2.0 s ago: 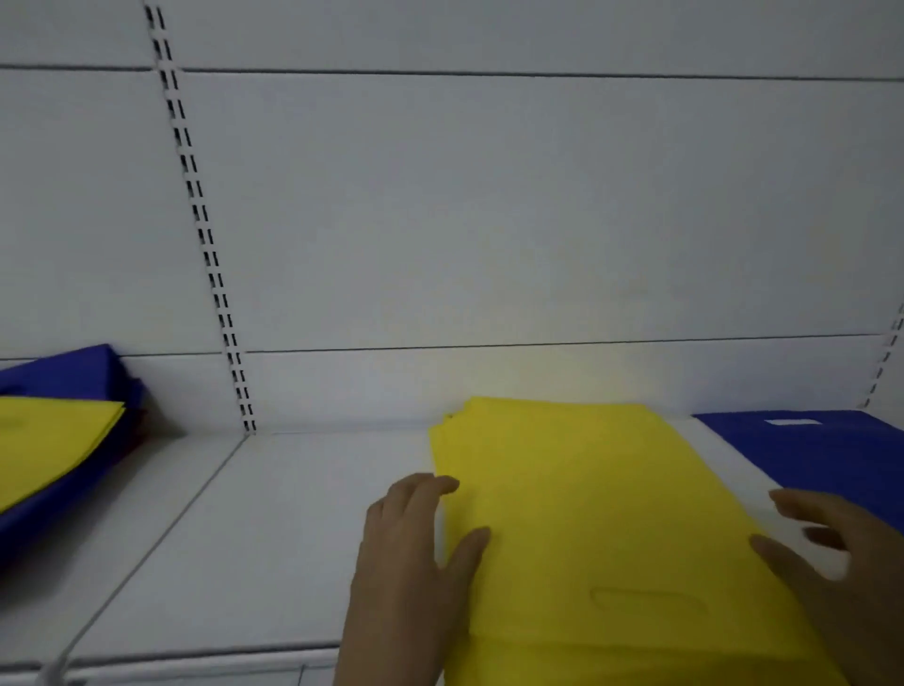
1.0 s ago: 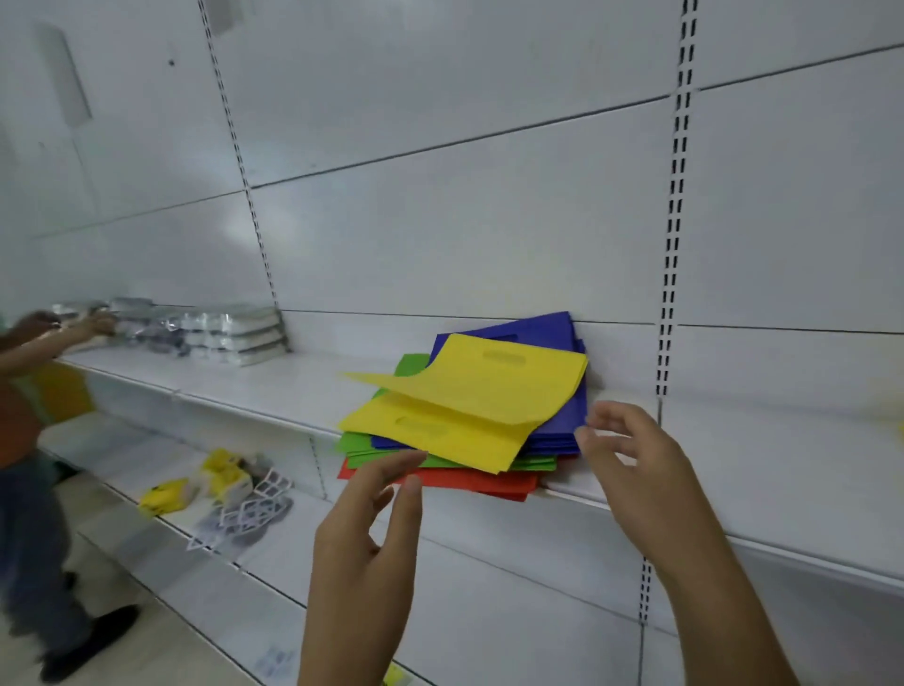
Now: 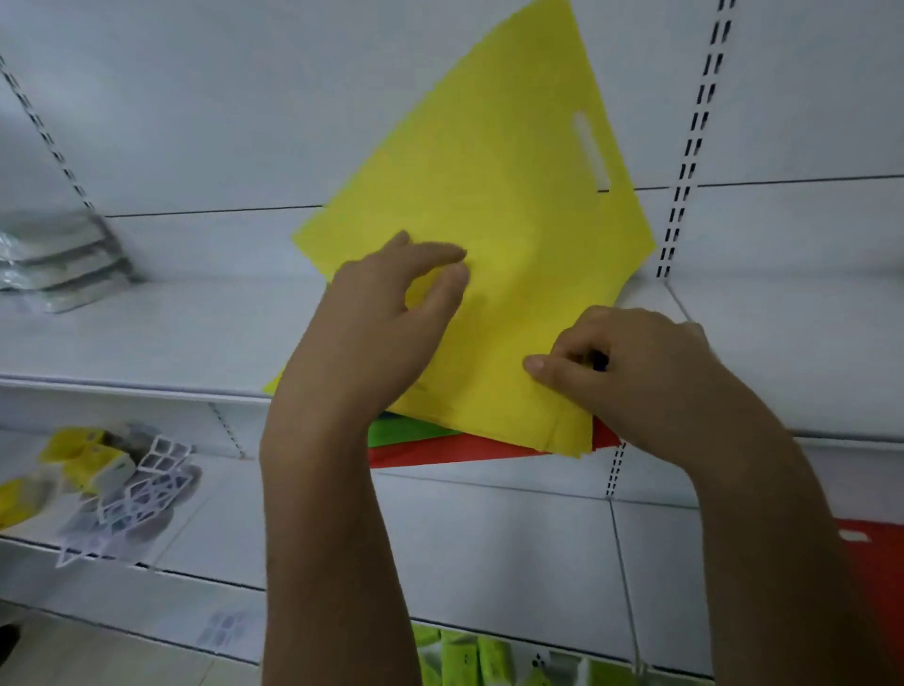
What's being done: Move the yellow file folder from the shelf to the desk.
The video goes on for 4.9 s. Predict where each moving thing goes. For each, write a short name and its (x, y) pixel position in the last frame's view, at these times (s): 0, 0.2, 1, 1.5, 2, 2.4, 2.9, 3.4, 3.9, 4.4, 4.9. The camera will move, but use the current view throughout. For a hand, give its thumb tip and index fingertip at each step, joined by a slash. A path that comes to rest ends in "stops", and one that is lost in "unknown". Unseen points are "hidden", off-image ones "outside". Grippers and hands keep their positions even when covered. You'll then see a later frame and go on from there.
yellow handled bags: (494, 269) (472, 321) (472, 361) (498, 375) (487, 367) (486, 360) (492, 389) (467, 388) (450, 377) (439, 366) (487, 350)
left hand: (464, 258)/(475, 235) (439, 325)/(466, 279) (384, 335)/(370, 367) (380, 312)/(371, 328) (372, 292)/(376, 283) (322, 270)/(341, 261) (370, 296)/(375, 278) (340, 278)/(331, 263) (353, 319)/(356, 274) (346, 304)/(343, 263) (376, 278)/(369, 227)
right hand: (524, 345)/(546, 379) (513, 329)/(561, 380) (533, 335)/(561, 322) (572, 339)/(601, 305) (587, 319)/(586, 282) (608, 305)/(606, 268) (581, 312)/(637, 271) (572, 306)/(631, 290) (550, 329)/(556, 315) (539, 315)/(558, 305) (638, 321)/(653, 296)

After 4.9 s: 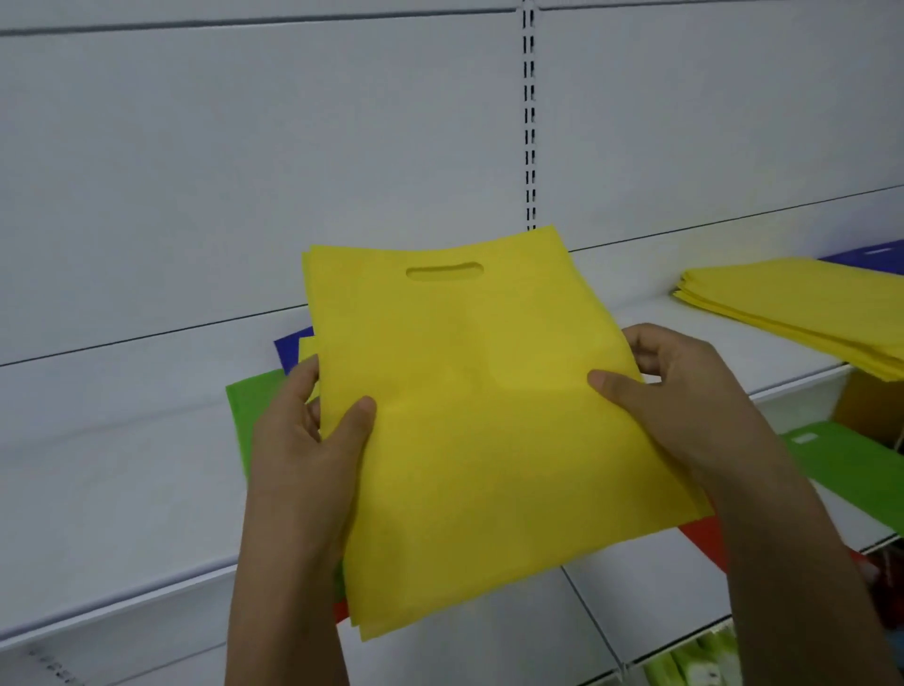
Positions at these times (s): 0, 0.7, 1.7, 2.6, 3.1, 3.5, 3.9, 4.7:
yellow handled bags: (487, 424) (880, 391) (785, 338) (715, 286) stops
yellow handled bag: (307, 348) (307, 348) (307, 348) (307, 348) (307, 348) (307, 348) (347, 369) (375, 389)
left hand: (366, 388)/(344, 341) (847, 330)/(871, 296) (785, 308)/(735, 272) (805, 309)/(789, 288) (642, 393)/(612, 359) (477, 420)/(463, 390) (387, 392)/(404, 364) (232, 411)/(247, 367)
right hand: (588, 367)/(591, 346) outside outside/(901, 265) (903, 275)/(879, 260) (672, 335)/(643, 301) (532, 328)/(521, 289) (512, 316)/(525, 268) (534, 386)/(525, 398)

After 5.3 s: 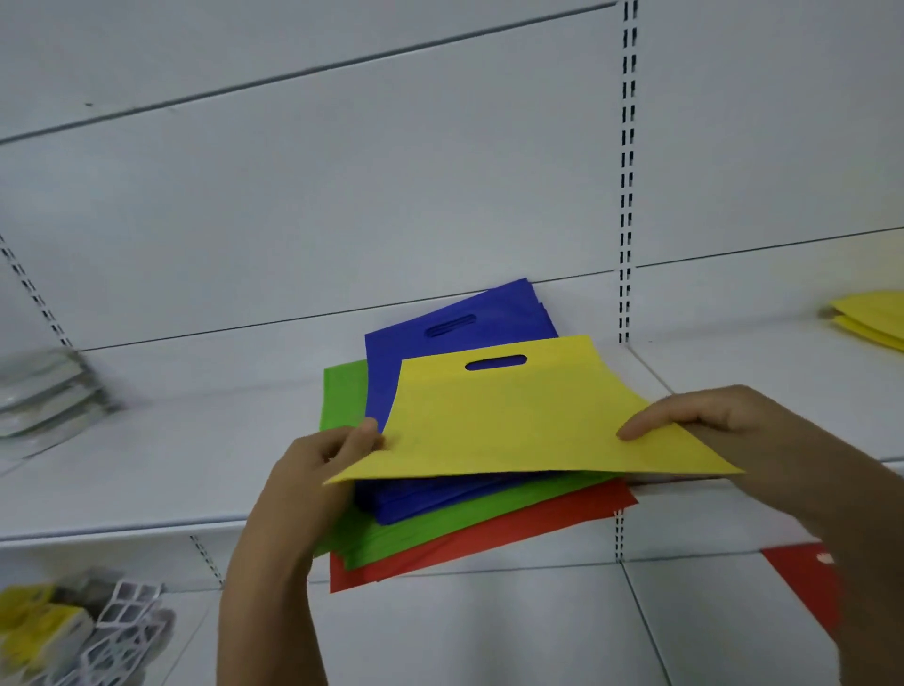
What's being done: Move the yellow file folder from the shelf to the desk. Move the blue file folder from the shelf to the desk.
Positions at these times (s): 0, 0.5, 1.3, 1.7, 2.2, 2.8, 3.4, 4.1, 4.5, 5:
yellow handled bag: (511, 417) (530, 456) (515, 481) (520, 445) (655, 399) outside outside (859, 312) stops
left hand: (382, 419)/(392, 452) (396, 464)/(373, 427) (378, 463)/(364, 435) (369, 431)/(363, 436) (611, 371)/(596, 335) outside outside outside outside (657, 517)/(676, 483)
right hand: (659, 425)/(625, 448) (610, 379)/(636, 379) (588, 431)/(571, 416) (611, 396)/(597, 377) (899, 385)/(885, 355) outside outside outside outside (702, 372)/(662, 360)

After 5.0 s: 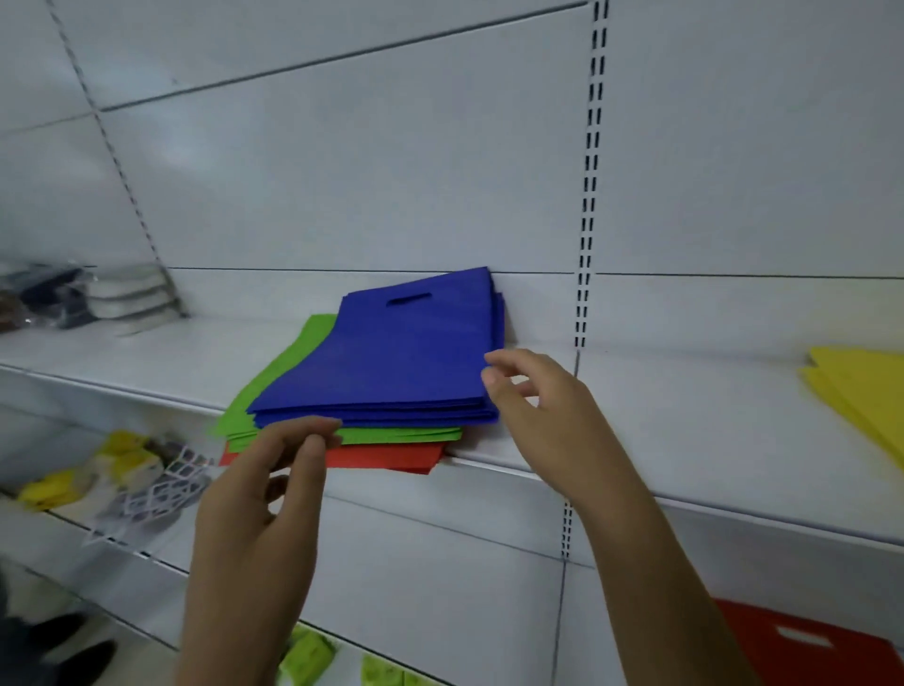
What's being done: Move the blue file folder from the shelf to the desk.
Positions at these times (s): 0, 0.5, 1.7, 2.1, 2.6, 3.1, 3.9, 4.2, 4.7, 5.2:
blue handled bags: (403, 347) (403, 347) (360, 362) (388, 363) (411, 367) (408, 372) (368, 364) (375, 327) (375, 329) (608, 380)
left hand: (317, 444)/(346, 427) (244, 374)/(276, 368) (294, 331)/(270, 346) (331, 350)/(301, 368) (343, 345)/(331, 354) (334, 330)/(340, 319) (302, 298)/(312, 295) (303, 303)/(320, 303) (299, 290)/(300, 308) (498, 332)/(509, 331)
right hand: (488, 367)/(479, 353) (438, 357)/(442, 379) (409, 360)/(448, 358) (441, 362)/(471, 355) (461, 360)/(474, 380) (460, 348)/(461, 356) (422, 329)/(428, 315) (442, 299)/(442, 292) (456, 312)/(454, 322) (775, 384)/(765, 378)

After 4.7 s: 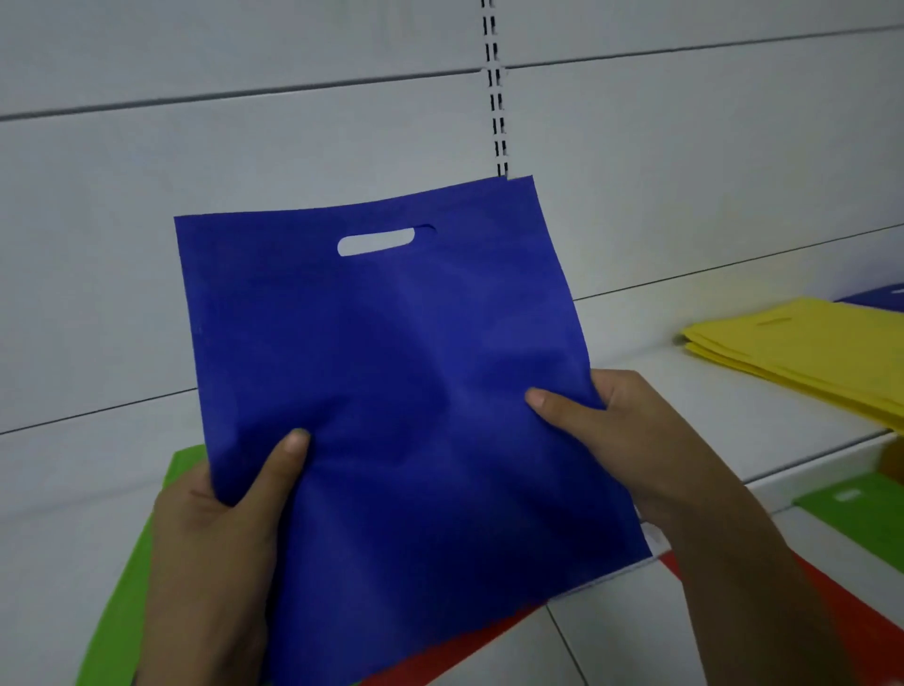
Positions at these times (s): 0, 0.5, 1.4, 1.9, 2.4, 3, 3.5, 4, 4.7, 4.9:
blue handled bags: (417, 438) (770, 392) outside outside outside outside outside outside outside outside
left hand: (303, 424)/(305, 451) (644, 383)/(645, 379) outside (863, 297)/(878, 302) (895, 281)/outside outside outside outside outside outside
right hand: (530, 380)/(529, 393) (885, 349)/(878, 347) outside outside outside outside outside outside outside outside

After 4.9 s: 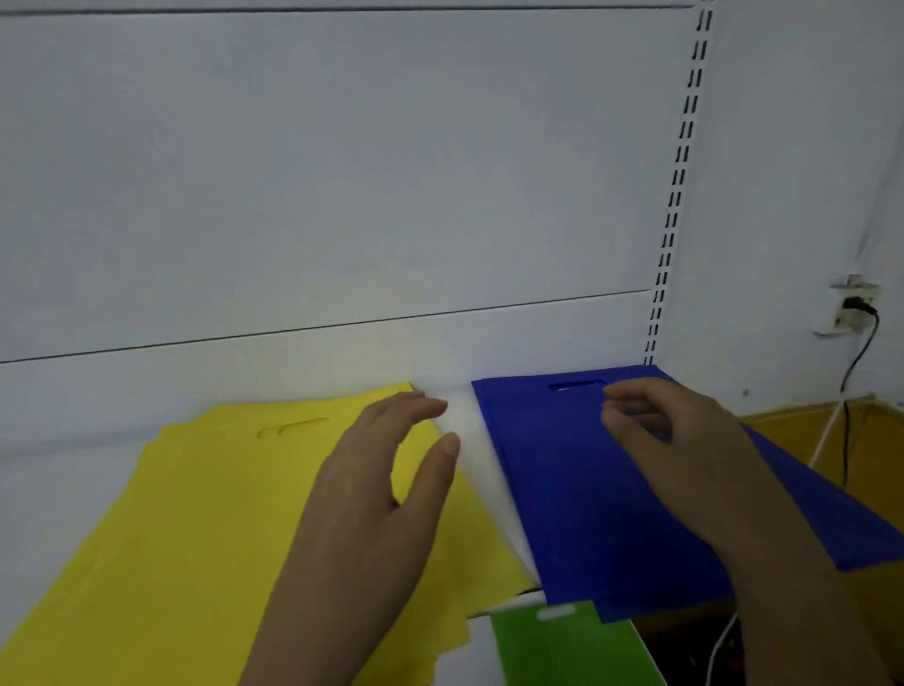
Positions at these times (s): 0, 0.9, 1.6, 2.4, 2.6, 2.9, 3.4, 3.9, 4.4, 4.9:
right hand: (606, 408)/(598, 389) outside outside outside outside outside outside outside outside outside

